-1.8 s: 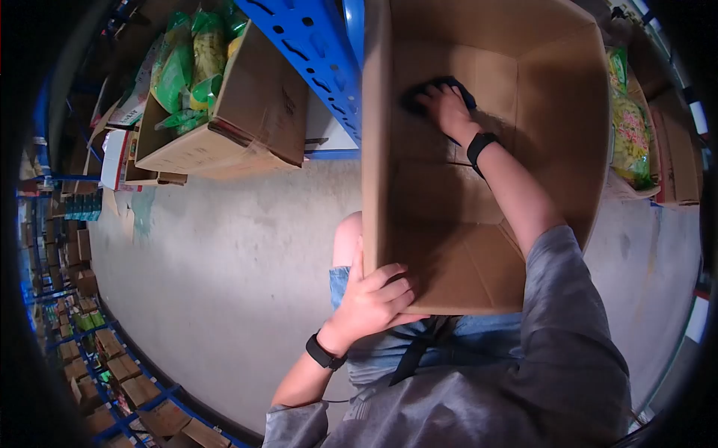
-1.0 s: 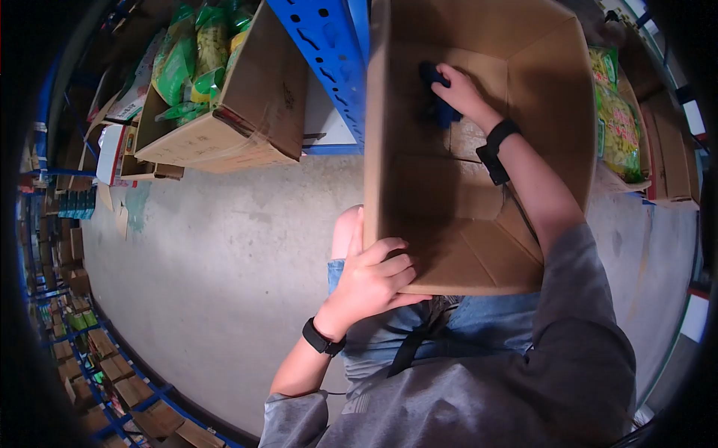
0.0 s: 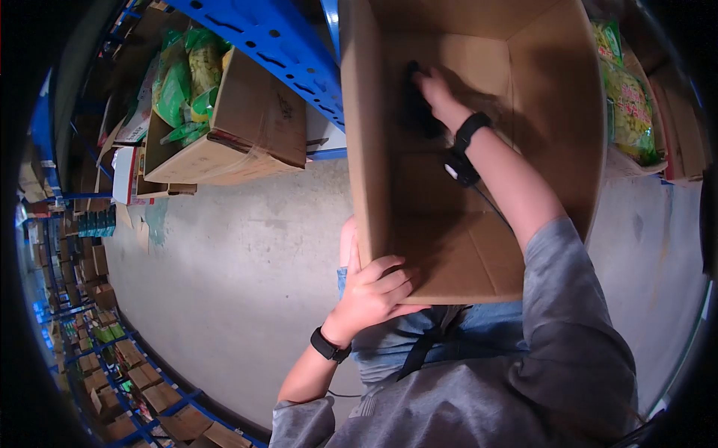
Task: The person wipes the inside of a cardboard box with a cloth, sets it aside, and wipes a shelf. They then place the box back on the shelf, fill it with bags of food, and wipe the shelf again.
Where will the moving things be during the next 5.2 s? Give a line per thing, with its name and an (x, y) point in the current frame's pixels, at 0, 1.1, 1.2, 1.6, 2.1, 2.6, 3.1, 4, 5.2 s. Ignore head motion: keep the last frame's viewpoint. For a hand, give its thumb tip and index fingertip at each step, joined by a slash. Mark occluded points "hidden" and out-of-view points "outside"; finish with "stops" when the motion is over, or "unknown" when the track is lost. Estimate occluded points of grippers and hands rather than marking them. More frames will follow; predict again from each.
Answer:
empty open cardboard box: (466, 146) (463, 150) (461, 151) (463, 149) (469, 155) (466, 160) (469, 166) (472, 155) (474, 150)
dark blue cloth: (421, 101) (397, 127) (393, 108) (391, 118) (412, 171) (442, 113) (442, 119) (447, 143) (584, 191)
left hand: (421, 304)/(413, 282) (422, 307)/(416, 282) (421, 308)/(415, 282) (422, 307)/(415, 284) (423, 309)/(414, 285) (424, 308)/(413, 281) (424, 306)/(414, 282) (427, 310)/(416, 285) (416, 311)/(395, 262)
right hand: (410, 76)/(410, 74) (382, 106)/(383, 103) (383, 89)/(383, 90) (382, 117)/(382, 112) (412, 134)/(418, 135) (454, 128)/(440, 116) (449, 128)/(436, 115) (464, 149)/(460, 132) (618, 182)/(620, 138)

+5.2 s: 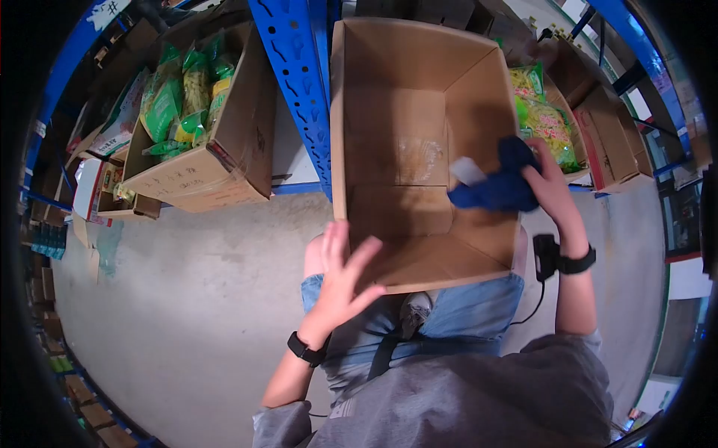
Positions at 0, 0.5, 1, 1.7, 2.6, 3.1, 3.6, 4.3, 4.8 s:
empty open cardboard box: (421, 157) (419, 161) (426, 165) (465, 182) (626, 314) (562, 306) (540, 288) (560, 249) (560, 249)
dark blue cloth: (501, 183) (525, 221) (518, 214) (599, 278) (622, 407) (566, 365) (567, 341) (460, 187) (393, 148)
left hand: (388, 282)/(369, 240) (366, 278)/(345, 236) (366, 298)/(342, 245) (365, 385)/(337, 310) (581, 360)/(588, 296) (547, 312)/(547, 277) (527, 339)/(525, 320) (440, 200)/(442, 194) (368, 164)/(360, 144)
right hand: (526, 170)/(523, 142) (541, 211)/(536, 190) (526, 216)/(540, 187) (613, 291)/(636, 248) (635, 414)/(646, 408) (575, 367)/(583, 363) (573, 342)/(583, 333) (487, 174)/(464, 157) (413, 148)/(408, 129)

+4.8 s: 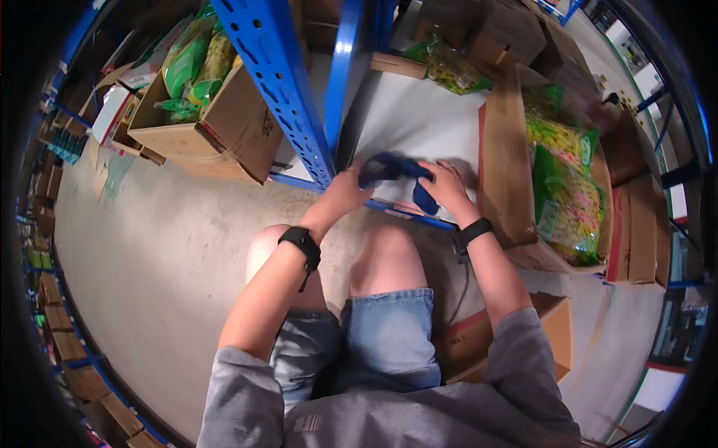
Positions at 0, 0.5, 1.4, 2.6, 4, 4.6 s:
dark blue cloth: (398, 176) (361, 172) (378, 87) (375, 185) (406, 161) (406, 161)
left hand: (364, 186)/(363, 161) (314, 100)/(246, 72) (342, 106)/(268, 91) (316, 111)/(261, 82) (350, 161)/(358, 151) (351, 156)/(357, 147)
right hand: (423, 181)/(425, 159) (363, 182)/(365, 163) (391, 78)/(390, 75) (360, 177)/(358, 173) (449, 87)/(463, 69) (449, 76)/(455, 71)

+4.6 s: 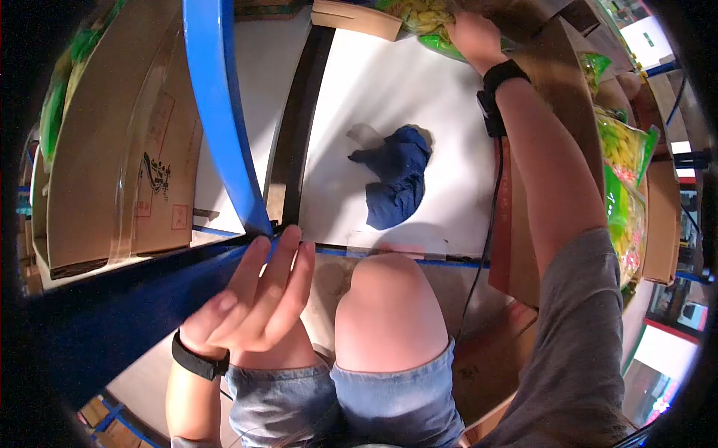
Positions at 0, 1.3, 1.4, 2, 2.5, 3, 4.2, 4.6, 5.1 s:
dark blue cloth: (395, 174) (395, 174) (395, 174) (395, 174) (395, 174) (395, 174) (395, 172) (387, 168) (411, 193)
green bag of pickled peppers: (432, 22) (481, 424) (481, 409) (593, 426) (601, 337) (670, 138) (613, 98) stops
left hand: (290, 275)/(300, 246) outside/(534, 429) outside/(503, 396) outside (549, 418)/(558, 347) (546, 385)/(557, 359) (348, 329)/(348, 282) unknown
right hand: (449, 28)/(456, 20) (611, 428)/(602, 418) (585, 419)/(579, 409) (575, 445)/(588, 405) (634, 374)/(633, 331) (705, 194)/(690, 158) (412, 214)/(394, 198) (399, 192)/(390, 187) (393, 210)/(394, 185)

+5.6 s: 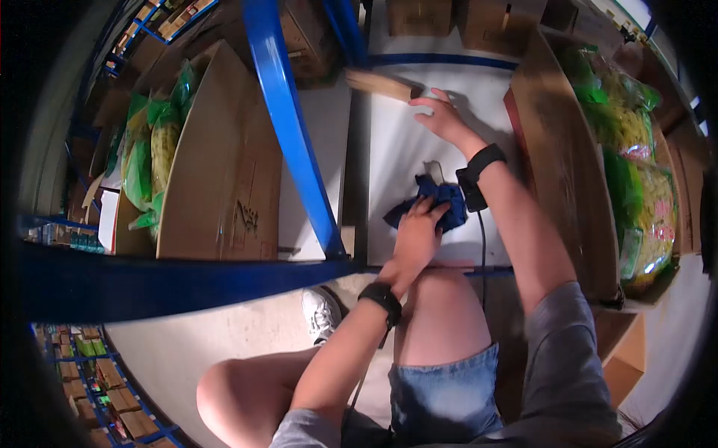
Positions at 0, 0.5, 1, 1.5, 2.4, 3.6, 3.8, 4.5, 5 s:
dark blue cloth: (432, 205) (426, 203) (430, 203) (415, 214) (389, 250) (403, 238) (403, 217) (412, 221) (408, 254)
small folded cardboard piece: (381, 85) (402, 79) (403, 42) (411, 54) stops
left hand: (437, 230)/(447, 205) (436, 231)/(445, 204) (432, 233)/(443, 204) (415, 229)/(422, 213) (387, 276)/(381, 254) (391, 258)/(386, 243) (386, 229)/(382, 212) (395, 228)/(392, 219) (390, 262)/(388, 252)
right hand: (415, 119)/(410, 105) (422, 92)/(418, 89) (404, 60)/(404, 48) (438, 224)/(427, 198) (406, 271)/(395, 256) (416, 247)/(407, 233) (412, 225)/(406, 210) (423, 237)/(410, 214) (416, 263)/(403, 244)

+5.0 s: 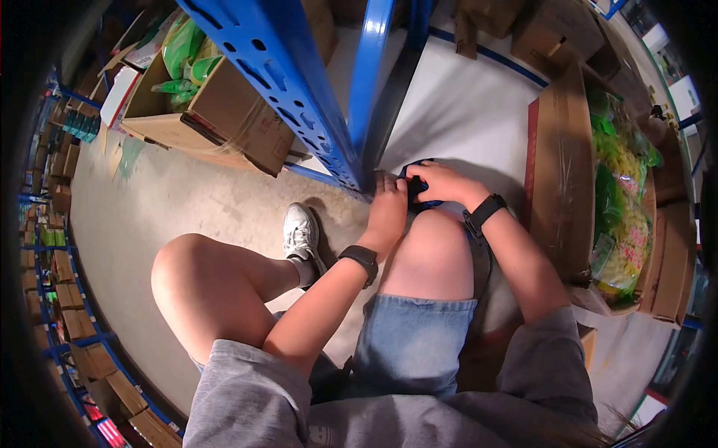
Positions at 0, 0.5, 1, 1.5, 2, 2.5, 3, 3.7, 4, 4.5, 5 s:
dark blue cloth: (415, 186) (421, 161) (431, 134) (423, 133) (441, 92) (450, 63) (458, 58) (471, 60) (513, 84) (466, 56) (511, 83)
small folded cardboard piece: (466, 34) (466, 34) (466, 34) (466, 34) (466, 34) (466, 34) (466, 34) (478, 37) (497, 42) stops
left hand: (397, 188)/(397, 180) (404, 171)/(409, 155) (421, 152)/(420, 130) (416, 164)/(415, 145) (439, 113)/(437, 96) (442, 79)/(439, 66) (448, 62)/(440, 49) (458, 63)/(456, 48) (510, 81)/(506, 67) (450, 59)/(445, 38) (506, 80)/(504, 66)
right hand: (419, 197)/(412, 178) (427, 166)/(424, 151) (445, 136)/(443, 119) (431, 149)/(422, 139) (442, 100)/(439, 94) (454, 69)/(450, 65) (456, 74)/(453, 67) (466, 69)/(463, 64) (510, 89)/(510, 80) (458, 58)/(455, 58) (504, 89)/(503, 86)

